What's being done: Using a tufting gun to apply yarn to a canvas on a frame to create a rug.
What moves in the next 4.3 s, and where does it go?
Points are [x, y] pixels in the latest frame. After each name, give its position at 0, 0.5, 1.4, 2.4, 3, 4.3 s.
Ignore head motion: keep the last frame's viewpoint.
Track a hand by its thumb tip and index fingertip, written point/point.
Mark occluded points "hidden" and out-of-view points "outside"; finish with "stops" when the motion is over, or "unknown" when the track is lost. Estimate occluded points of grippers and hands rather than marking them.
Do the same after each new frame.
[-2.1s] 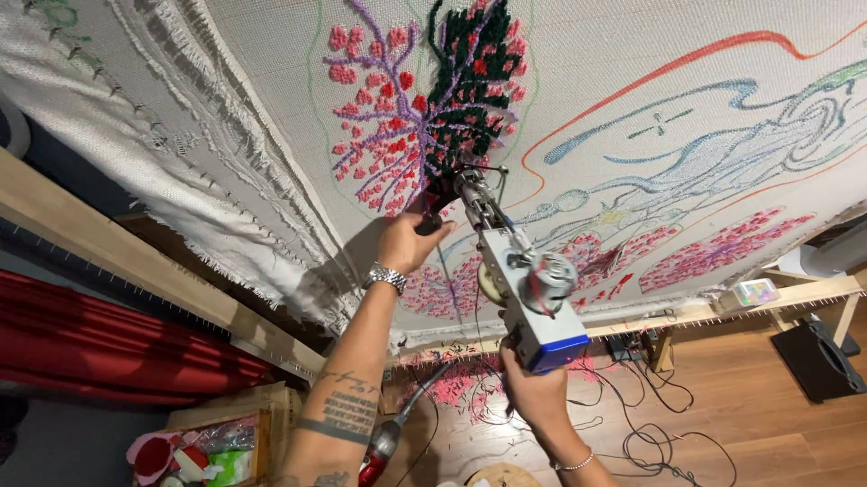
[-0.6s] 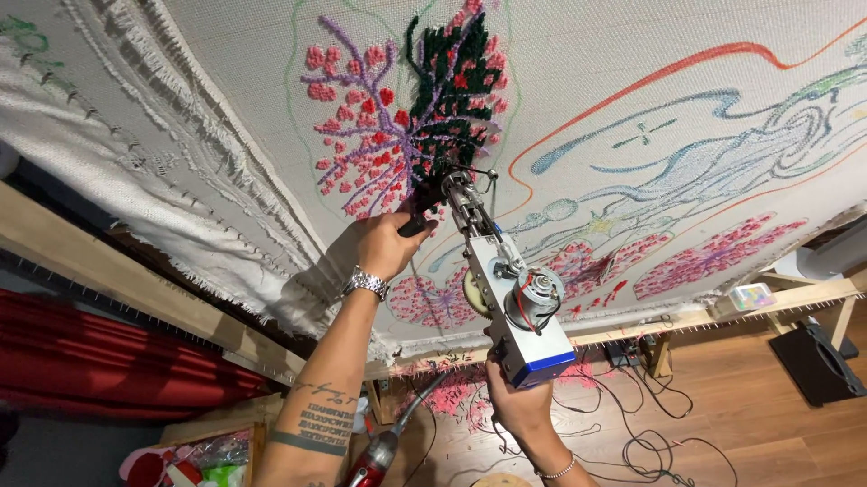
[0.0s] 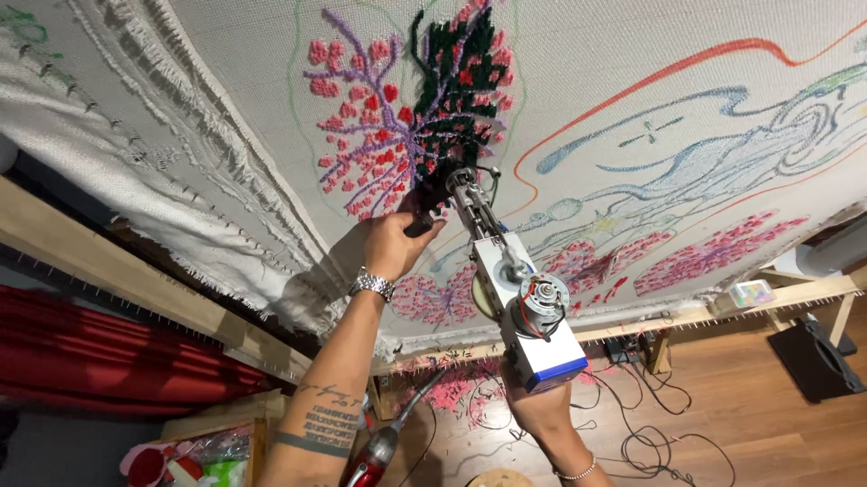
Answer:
grey and blue tufting gun: [515, 292] [587, 314] [596, 303] [552, 278] [547, 283] [591, 312]
left hand: [443, 228]/[416, 235] [523, 285]/[522, 287] [521, 273]/[530, 277] [494, 239]/[490, 241] [468, 224]/[477, 223] [523, 275]/[513, 273]
right hand: [504, 363]/[511, 353] [588, 406]/[591, 390] [599, 380]/[587, 347] [540, 351]/[541, 328] [534, 358]/[533, 338] [596, 396]/[586, 367]

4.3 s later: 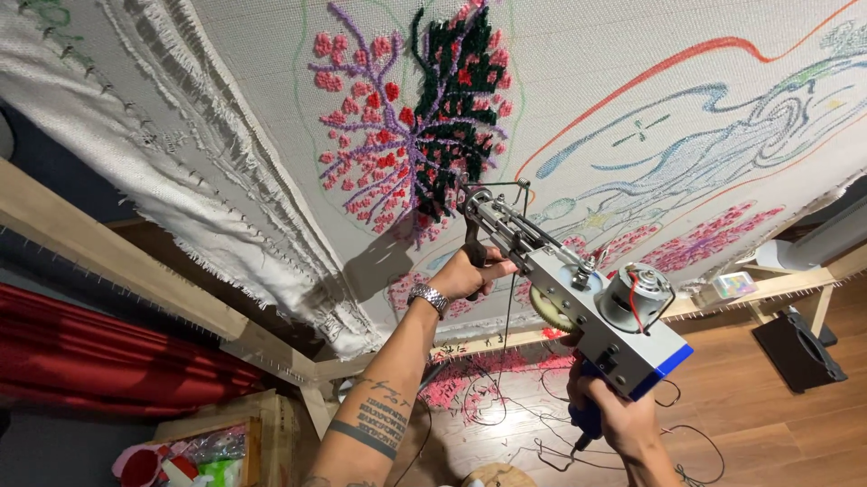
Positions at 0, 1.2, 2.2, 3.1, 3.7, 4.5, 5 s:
grey and blue tufting gun: [580, 300] [530, 277] [555, 299] [521, 273] [531, 275] [534, 277] [581, 296]
left hand: [513, 267]/[504, 266] [477, 239]/[471, 238] [495, 259]/[486, 257] [469, 237]/[465, 232] [472, 243]/[465, 241] [471, 239]/[461, 232] [511, 258]/[503, 262]
right hand: [586, 381]/[576, 354] [522, 345]/[521, 329] [556, 380]/[550, 352] [524, 345]/[527, 327] [522, 344]/[513, 322] [525, 351]/[523, 335] [587, 376]/[582, 358]

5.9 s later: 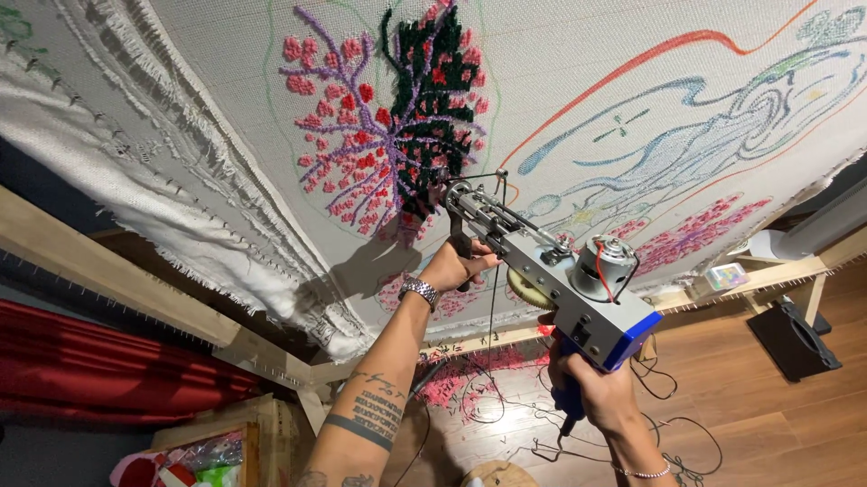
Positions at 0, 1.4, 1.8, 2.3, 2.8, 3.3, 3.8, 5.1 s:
grey and blue tufting gun: [561, 279] [533, 278] [567, 290] [570, 297] [565, 289] [528, 265] [529, 267] [571, 287]
left hand: [497, 259]/[487, 259] [476, 247]/[462, 252] [500, 258]/[488, 260] [502, 270]/[490, 268] [499, 266]/[487, 267] [471, 238]/[466, 238] [471, 239]/[462, 239] [507, 268]/[496, 270]
right hand: [566, 361]/[559, 353] [528, 356]/[529, 347] [580, 372]/[572, 354] [583, 381]/[572, 370] [577, 373]/[569, 364] [525, 338]/[520, 315] [528, 338]/[520, 323] [581, 371]/[570, 347]

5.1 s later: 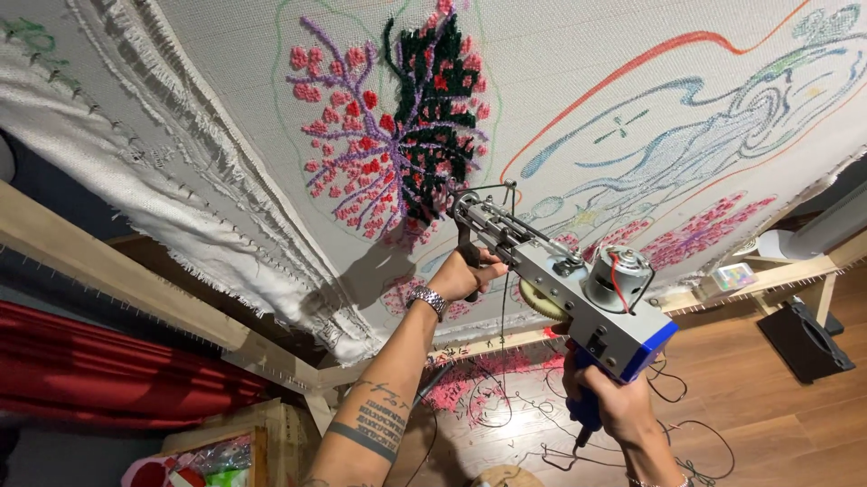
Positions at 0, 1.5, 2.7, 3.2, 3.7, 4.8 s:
grey and blue tufting gun: [572, 288] [520, 280] [593, 295] [585, 294] [567, 281] [534, 279]
left hand: [507, 269]/[496, 271] [467, 248]/[465, 253] [515, 261]/[514, 269] [518, 276]/[506, 278] [509, 269]/[500, 266] [477, 247]/[463, 236]
right hand: [582, 372]/[571, 348] [519, 357]/[522, 340] [609, 379]/[601, 363] [600, 381]/[589, 355] [582, 366]/[567, 341] [532, 352]/[532, 342]

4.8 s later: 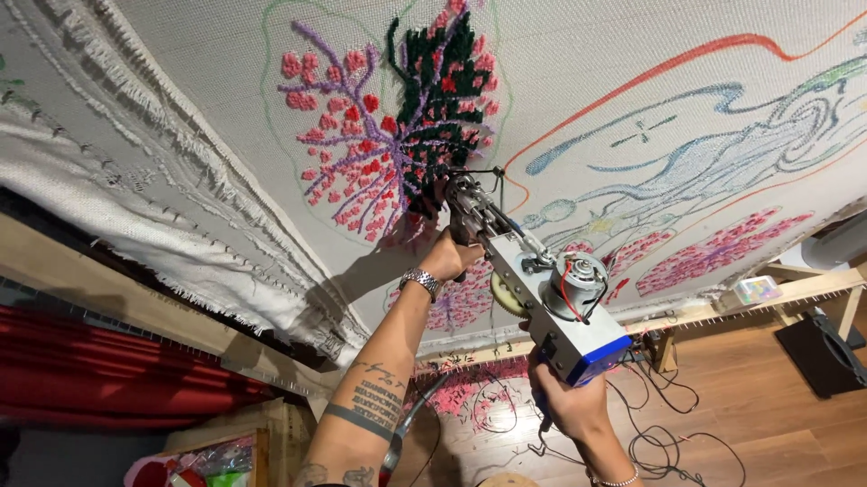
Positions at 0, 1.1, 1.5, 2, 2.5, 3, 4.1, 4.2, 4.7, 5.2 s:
grey and blue tufting gun: [542, 288] [608, 311] [623, 314] [601, 316] [593, 308] [610, 324] [564, 307] [559, 307] [565, 312] [578, 319]
left hand: [484, 252]/[471, 239] [532, 280]/[530, 278] [538, 278]/[530, 279] [529, 292]/[526, 293] [528, 291]/[521, 288] [530, 288]/[522, 289] [500, 278]/[491, 280] [496, 275]/[484, 273] [498, 277]/[487, 283] [507, 287]/[496, 288]
right hand: [536, 368]/[537, 356] [620, 406]/[603, 363] [634, 414]/[624, 376] [616, 410]/[598, 371] [606, 403]/[586, 365] [629, 418]/[615, 384] [575, 392]/[564, 371] [567, 389]/[559, 366] [582, 396]/[583, 368] [596, 405]/[583, 381]

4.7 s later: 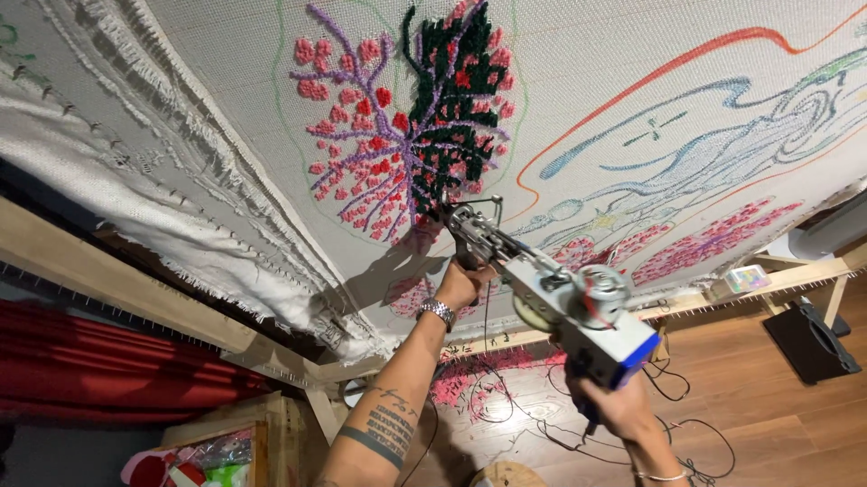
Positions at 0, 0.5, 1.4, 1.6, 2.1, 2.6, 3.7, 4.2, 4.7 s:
grey and blue tufting gun: [562, 300] [576, 306] [569, 296] [549, 290] [533, 293] [531, 293] [597, 317] [580, 314] [577, 310]
left hand: [496, 268]/[484, 274] [505, 277]/[494, 278] [498, 266]/[492, 271] [488, 257]/[481, 258] [476, 252]/[467, 244] [473, 255]/[465, 247] [519, 276]/[511, 279] [514, 291]/[503, 291] [514, 289]/[503, 287]
right hand: [580, 381]/[581, 354] [594, 390]/[581, 366] [579, 378]/[561, 343] [554, 370]/[546, 341] [534, 367]/[531, 350] [528, 366]/[527, 365] [610, 412]/[601, 381] [598, 406]/[581, 378] [591, 401]/[579, 380]

